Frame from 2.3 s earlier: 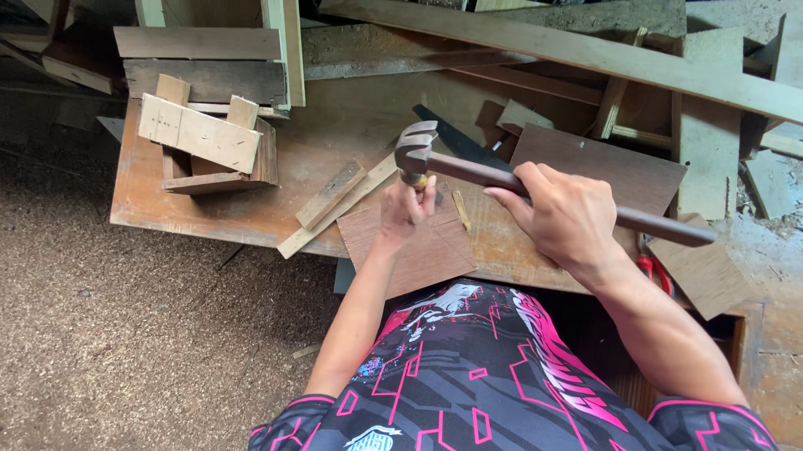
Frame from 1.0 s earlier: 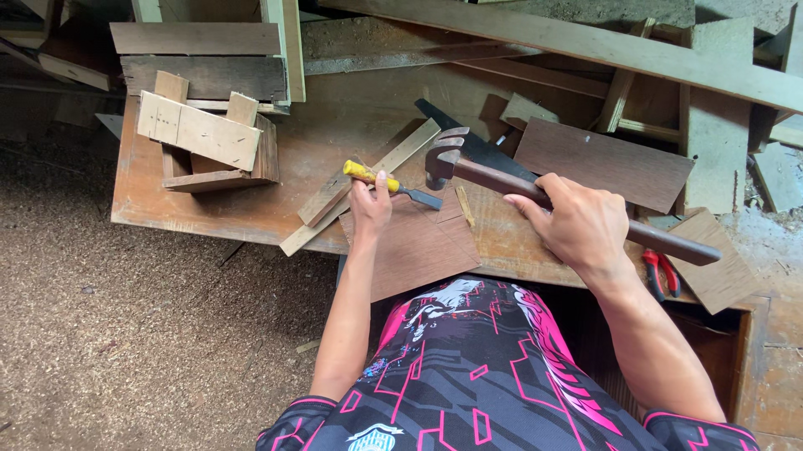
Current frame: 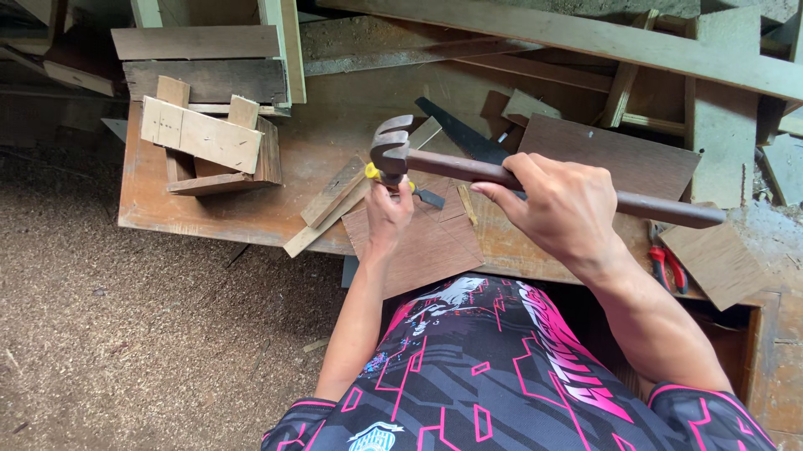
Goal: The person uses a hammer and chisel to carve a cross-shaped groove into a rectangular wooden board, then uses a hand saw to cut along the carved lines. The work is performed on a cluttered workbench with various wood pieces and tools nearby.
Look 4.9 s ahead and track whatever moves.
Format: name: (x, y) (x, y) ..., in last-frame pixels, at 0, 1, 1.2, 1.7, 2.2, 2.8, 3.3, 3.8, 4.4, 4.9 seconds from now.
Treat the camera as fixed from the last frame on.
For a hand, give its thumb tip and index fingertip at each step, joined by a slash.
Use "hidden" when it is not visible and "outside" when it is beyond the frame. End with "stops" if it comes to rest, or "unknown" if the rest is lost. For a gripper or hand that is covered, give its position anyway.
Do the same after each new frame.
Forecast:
claw hammer with long dark handle: (514, 179) (515, 182) (511, 172) (546, 168) (555, 181) (568, 184) (553, 196) (536, 181) (548, 194) (554, 196)
yellow-handled chisel: (406, 187) (412, 188) (413, 186) (418, 186) (424, 185) (429, 185) (427, 194) (429, 187) (388, 198) (389, 202)
left hand: (404, 179)/(396, 174) (424, 183)/(412, 180) (427, 184)/(416, 185) (437, 185)/(423, 184) (440, 187)/(426, 185) (442, 190)/(430, 185) (442, 189)/(434, 181) (445, 187)/(433, 181) (372, 188)/(373, 187) (370, 193)/(369, 190)
right hand: (474, 191)/(511, 176) (462, 192)/(503, 185) (469, 186)/(506, 169) (503, 183)/(541, 167) (505, 192)/(540, 179) (516, 195)/(552, 182) (508, 206)/(542, 196) (512, 199)/(546, 187) stops

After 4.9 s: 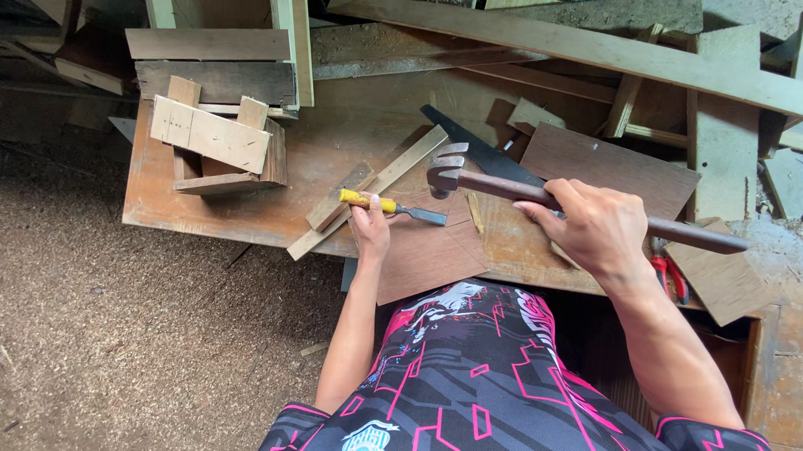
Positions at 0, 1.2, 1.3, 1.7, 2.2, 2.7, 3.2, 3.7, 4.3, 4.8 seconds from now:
claw hammer with long dark handle: (558, 203) (558, 203) (557, 202) (553, 200) (551, 202) (550, 201) (535, 188) (507, 183) (526, 194) (520, 189)
yellow-handled chisel: (393, 207) (393, 200) (392, 199) (397, 197) (394, 199) (399, 196) (411, 199) (422, 199) stops
left hand: (375, 197)/(373, 194) (375, 188)/(374, 188) (376, 188)/(376, 188) (379, 188)/(378, 186) (377, 188)/(377, 187) (389, 184)/(386, 182) (407, 192)/(401, 189) (436, 199)/(428, 196) (441, 197)/(433, 184) (441, 198)/(430, 191)
right hand: (518, 207)/(550, 196) (517, 208)/(549, 197) (516, 208)/(548, 196) (512, 207)/(544, 196) (511, 208)/(542, 198) (509, 206)/(543, 195) (496, 193)/(528, 181) (472, 196)/(502, 180) (489, 205)/(514, 189) (500, 206)/(528, 188)

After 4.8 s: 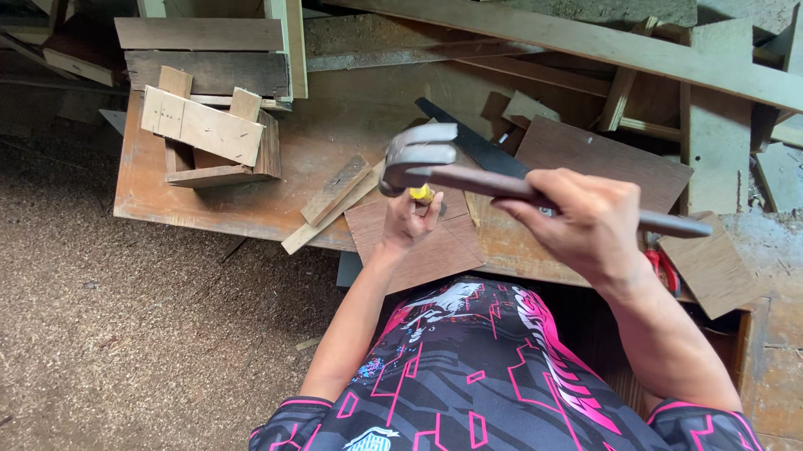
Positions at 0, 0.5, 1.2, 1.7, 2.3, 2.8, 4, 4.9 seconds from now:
claw hammer with long dark handle: (521, 190) (547, 177) (549, 184) (567, 195) (578, 196) (573, 207) (565, 218) (570, 205)
yellow-handled chisel: (423, 195) (427, 196) (431, 195) (432, 198) (436, 197) (433, 208) hidden (392, 208)
left hand: (440, 196)/(429, 189) (444, 199)/(430, 196) (448, 199)/(433, 194) (448, 200)/(434, 195) (451, 201)/(440, 193) (449, 203)/(445, 199) (447, 206)/(443, 206) (375, 200)/(376, 198)
right hand: (500, 208)/(529, 190) (522, 193)/(562, 182) (523, 198)/(560, 184) (530, 201)/(565, 188) (537, 205)/(571, 191) (523, 216)/(553, 204) (527, 226)/(560, 218) (529, 211)/(562, 202)

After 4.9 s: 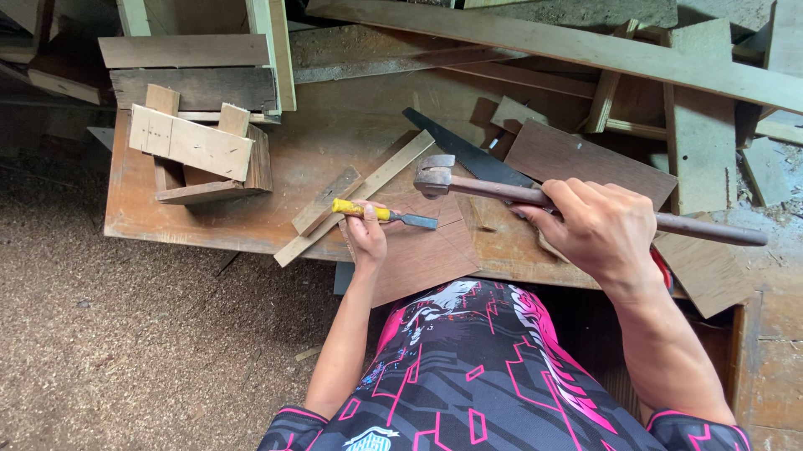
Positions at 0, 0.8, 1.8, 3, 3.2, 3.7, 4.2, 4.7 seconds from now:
claw hammer with long dark handle: (558, 203) (554, 205) (528, 204) (524, 202) (535, 214) (543, 210) (537, 195) (548, 193)
yellow-handled chisel: (385, 214) (383, 214) (407, 214) (420, 217) stops
left hand: (368, 206)/(369, 204) (365, 206)/(368, 204) (411, 206)/(414, 213) (437, 215)/(425, 203) (435, 215)/(431, 215) (437, 214)/(433, 209) (438, 215)/(425, 210) (439, 213)/(418, 201)
right hand: (518, 210)/(551, 200) (513, 212)/(543, 200) (492, 219)/(520, 201) (503, 224)/(534, 204) (493, 229)/(526, 217) (506, 223)/(541, 211) (515, 214)/(545, 193) (515, 208)/(546, 190)

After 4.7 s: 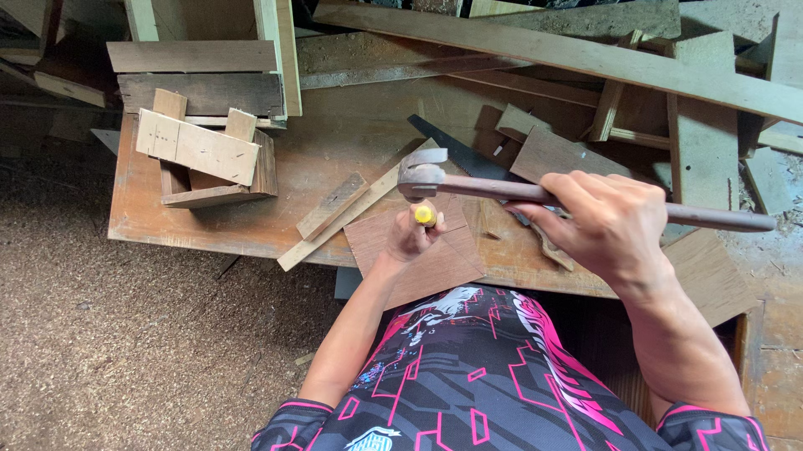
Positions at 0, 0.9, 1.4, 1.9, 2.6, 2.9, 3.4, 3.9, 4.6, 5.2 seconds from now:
claw hammer with long dark handle: hidden (523, 203) hidden (554, 218) (529, 218) (522, 208) (536, 158) (553, 153) (534, 144) (534, 144)
yellow-handled chisel: (425, 217) (422, 215) (423, 217) (427, 217) (417, 214) (389, 200) (384, 164) (392, 139) (354, 93) (354, 93)
hand saw: (488, 169) (488, 169) (488, 169) (488, 169) (488, 169) (488, 169) (488, 169) (488, 169) (473, 174) (461, 172)
left hand: (442, 216)/(421, 203) (441, 216)/(430, 210) (442, 215)/(431, 211) (440, 217)/(432, 207) (434, 211)/(428, 200) (383, 188)/(379, 188) (364, 169)/(373, 168) (393, 153)/(398, 153) (448, 232)/(414, 196) (418, 205)/(365, 190)
right hand: (519, 211)/(550, 194) (506, 224)/(535, 205) (521, 213)/(560, 196) (515, 223)/(546, 208) (502, 219)/(534, 207) (503, 208)/(528, 202) (535, 182)/(557, 178) (541, 164)/(559, 151) (532, 233)/(550, 214) (535, 229)/(537, 203)

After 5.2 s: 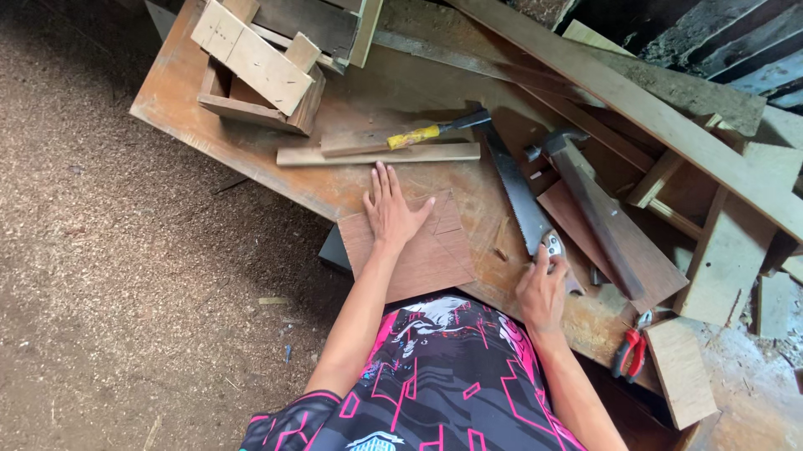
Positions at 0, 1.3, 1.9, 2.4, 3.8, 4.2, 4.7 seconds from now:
reddish rectangular board with carved lines: (406, 247) (420, 222) (428, 229) (437, 218) (447, 230) (446, 216) (446, 213)
hand saw: (529, 215) (416, 193) (374, 203) (330, 236) (356, 206) (351, 216) (361, 214)
left hand: (431, 203)/(386, 168) (401, 187)/(388, 187) (409, 195)/(417, 209) (388, 216)/(404, 214) (407, 225)/(417, 240) (409, 201)/(416, 213) (407, 197)/(411, 209)
right hand: (533, 268)/(545, 246) (452, 240)/(444, 242) (447, 294)/(442, 239) (469, 298)/(455, 253) (460, 194)/(455, 181) (455, 190)/(450, 177) (464, 186)/(458, 176)

